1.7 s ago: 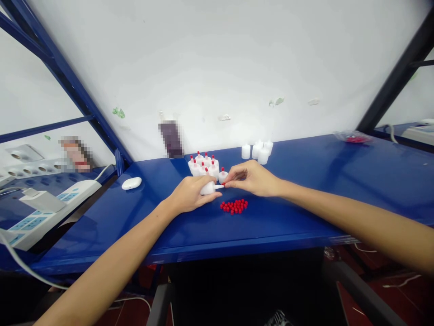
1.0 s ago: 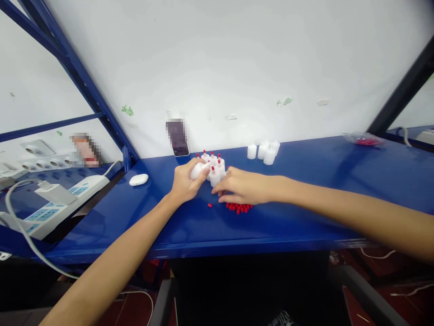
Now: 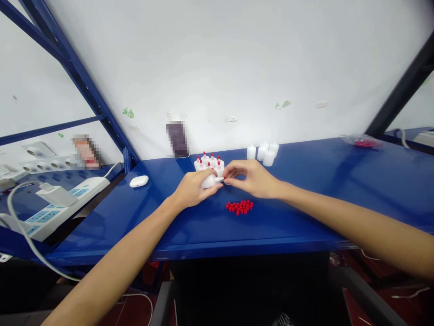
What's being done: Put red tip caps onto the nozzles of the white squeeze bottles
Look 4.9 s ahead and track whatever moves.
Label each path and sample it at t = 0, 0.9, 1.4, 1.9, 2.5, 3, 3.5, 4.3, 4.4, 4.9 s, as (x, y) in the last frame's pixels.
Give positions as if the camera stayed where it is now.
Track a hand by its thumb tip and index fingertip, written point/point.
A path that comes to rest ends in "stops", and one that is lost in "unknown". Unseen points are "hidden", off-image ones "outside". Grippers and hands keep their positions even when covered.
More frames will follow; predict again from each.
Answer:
white nozzle bottle: (212, 181) (218, 188) (228, 162) (226, 172) hidden hidden hidden hidden hidden hidden
white nozzle bottle: hidden hidden (207, 176) (208, 180) (210, 186) (211, 184) (212, 186) (211, 190) (212, 192) (211, 189)
red tip cap: (224, 178) (230, 186) hidden hidden hidden hidden hidden hidden hidden hidden
left hand: (221, 186)/(217, 177) (229, 195)/(224, 188) (214, 177)/(214, 169) (217, 182)/(217, 176) (217, 190)/(217, 183) (221, 188)/(220, 183) (221, 190)/(220, 185) (218, 194)/(218, 191) (217, 195)/(219, 194) (217, 191)/(217, 191)
right hand: (226, 182)/(224, 180) (234, 191)/(229, 189) (235, 157)/(233, 157) (228, 166)/(229, 167) (230, 203)/(230, 203) (233, 198)/(231, 201) (234, 193)/(229, 196) (227, 195)/(224, 194) (227, 198)/(223, 196) (225, 192)/(222, 190)

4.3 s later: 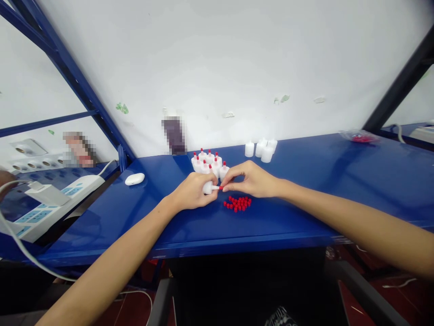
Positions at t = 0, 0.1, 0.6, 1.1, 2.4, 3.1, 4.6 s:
white nozzle bottle: (208, 187) (209, 189) (207, 186) (210, 184) (221, 186) stops
white nozzle bottle: hidden hidden hidden hidden hidden (210, 178) (220, 174)
red tip cap: (221, 187) (221, 190) (220, 185) (221, 184) (220, 176) stops
red tip cap: hidden hidden hidden hidden hidden (218, 182) (218, 165)
left hand: (215, 192)/(215, 189) (214, 193)/(216, 191) (214, 189)/(214, 188) (217, 187)/(217, 184) (204, 179)/(208, 184) (209, 182)/(214, 182) (197, 168)/(202, 167)
right hand: (224, 192)/(221, 191) (224, 195)/(220, 193) (222, 189)/(219, 188) (227, 185)/(223, 186) (233, 194)/(226, 202) (222, 187)/(218, 187) (226, 170)/(216, 168)

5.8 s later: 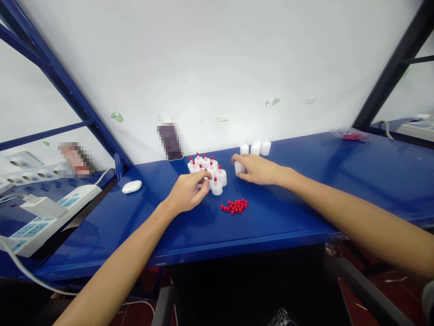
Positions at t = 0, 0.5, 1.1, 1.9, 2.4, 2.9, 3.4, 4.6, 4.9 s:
white nozzle bottle: (240, 166) (237, 168) (216, 181) (218, 175) (215, 178) (207, 178) (210, 180) (208, 180) (212, 186)
white nozzle bottle: hidden hidden (210, 183) (210, 175) (208, 180) (201, 180) (204, 182) (204, 183) (207, 189)
white nozzle bottle: hidden hidden (204, 185) (202, 176) (201, 182) (195, 182) (198, 184) hidden hidden
red tip cap: hidden hidden hidden hidden hidden hidden (247, 210) (222, 175) hidden
left hand: (207, 183)/(211, 182) (215, 187)/(213, 174) (225, 190)/(214, 160) (219, 181)/(208, 155) (222, 189)/(219, 167) (215, 184)/(213, 170) (217, 187)/(217, 173) (216, 186)/(213, 173) (221, 191)/(218, 178)
right hand: (241, 174)/(233, 165) (238, 176)/(230, 167) (213, 193)/(202, 175) (215, 189)/(217, 172) (210, 192)/(217, 177) (247, 199)/(244, 194) (249, 217)/(251, 215) (215, 151)/(220, 176) (202, 154)/(212, 173)

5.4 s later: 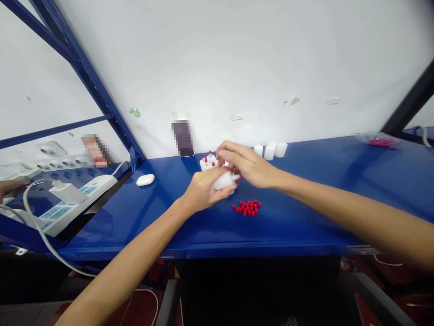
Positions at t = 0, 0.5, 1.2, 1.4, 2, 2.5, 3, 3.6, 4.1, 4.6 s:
white nozzle bottle: (227, 179) (187, 158) (229, 192) (230, 195) (229, 192) (228, 184) (248, 172) (234, 182) stops
white nozzle bottle: (220, 183) (183, 163) hidden hidden hidden hidden (229, 186) (221, 189) stops
red tip cap: hidden hidden hidden hidden (244, 191) hidden hidden (234, 176) stops
left hand: (234, 188)/(233, 170) (195, 156)/(194, 150) (237, 197)/(237, 185) (241, 202)/(239, 191) (241, 199)/(236, 187) (241, 192)/(236, 177) (239, 195)/(240, 176) (228, 192)/(232, 182) (233, 194)/(234, 192) (232, 194)/(232, 191)
right hand: (221, 155)/(222, 166) (223, 173)/(242, 175) (263, 208)/(265, 205) (259, 199)/(265, 204) (248, 193)/(244, 192) (237, 181)/(245, 190) (253, 168)/(267, 177) (239, 182)/(247, 184) (258, 198)/(256, 200) (257, 201)/(250, 202)

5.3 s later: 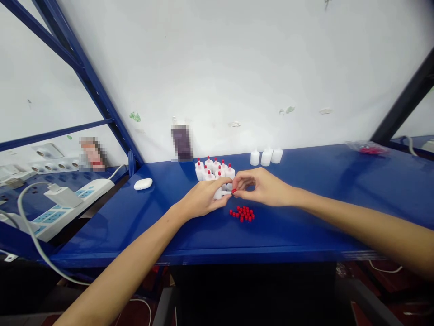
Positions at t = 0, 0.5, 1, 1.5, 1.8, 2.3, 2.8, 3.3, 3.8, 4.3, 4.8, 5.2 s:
white nozzle bottle: (219, 193) (220, 189) (235, 173) (232, 185) stops
white nozzle bottle: hidden hidden (207, 181) (206, 178) (206, 182) (210, 185) (213, 188) (211, 179) (209, 169) (234, 173) hidden hidden
white nozzle bottle: (255, 156) (255, 156) (255, 156) (255, 156) (255, 156) (255, 156) (255, 156) (255, 156) (255, 156) (255, 156) (255, 156) (249, 166)
red tip cap: (234, 191) (233, 186) (232, 181) (232, 176) stops
left hand: (229, 197)/(232, 186) (231, 197)/(229, 172) (219, 181)/(216, 171) (212, 176)/(206, 177) (214, 181)/(212, 180) (209, 188)/(211, 194) (220, 184)/(221, 194) (217, 177)/(221, 191) (204, 168)/(210, 180) (203, 151)/(209, 161) (214, 171)/(210, 183) (212, 169)/(210, 181)
right hand: (236, 196)/(235, 193) (229, 188)/(233, 197) (238, 168)/(251, 172) (239, 174)/(249, 180) (253, 202)/(247, 202) (262, 213)/(259, 217) (235, 190)/(232, 188) (225, 185)/(228, 189) (209, 170)/(215, 183) (229, 168)/(248, 174) (249, 146)/(252, 151) (248, 171)/(245, 165)

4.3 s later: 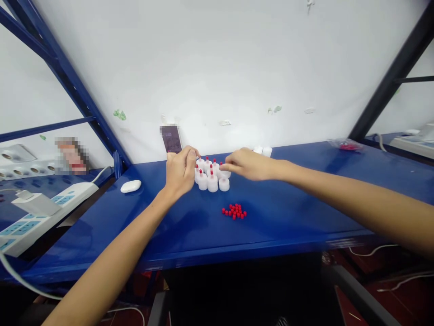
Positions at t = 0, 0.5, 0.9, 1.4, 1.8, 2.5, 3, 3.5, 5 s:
white nozzle bottle: (245, 155) (245, 154) (240, 165) (227, 160) (211, 172) (203, 164) (214, 177) (218, 181) (232, 181)
stacked white nozzle bottles: hidden hidden hidden (217, 166) (200, 174) (193, 170) (203, 181) (206, 184) (201, 176)
left hand: (193, 151)/(199, 161) (205, 171)/(202, 183) (203, 169)/(201, 181) (195, 161)/(211, 167) (189, 156)/(204, 163) (207, 171)/(207, 159) (220, 185)/(218, 171) (224, 189)/(223, 175) (215, 175)/(214, 173)
right hand: (220, 167)/(238, 172) (239, 144)/(242, 150) (239, 170)/(236, 164) (220, 174)/(216, 161) (202, 183)/(193, 169) (219, 177)/(209, 148) (247, 218)/(252, 217) (235, 182)/(233, 183) (240, 183)/(252, 187)

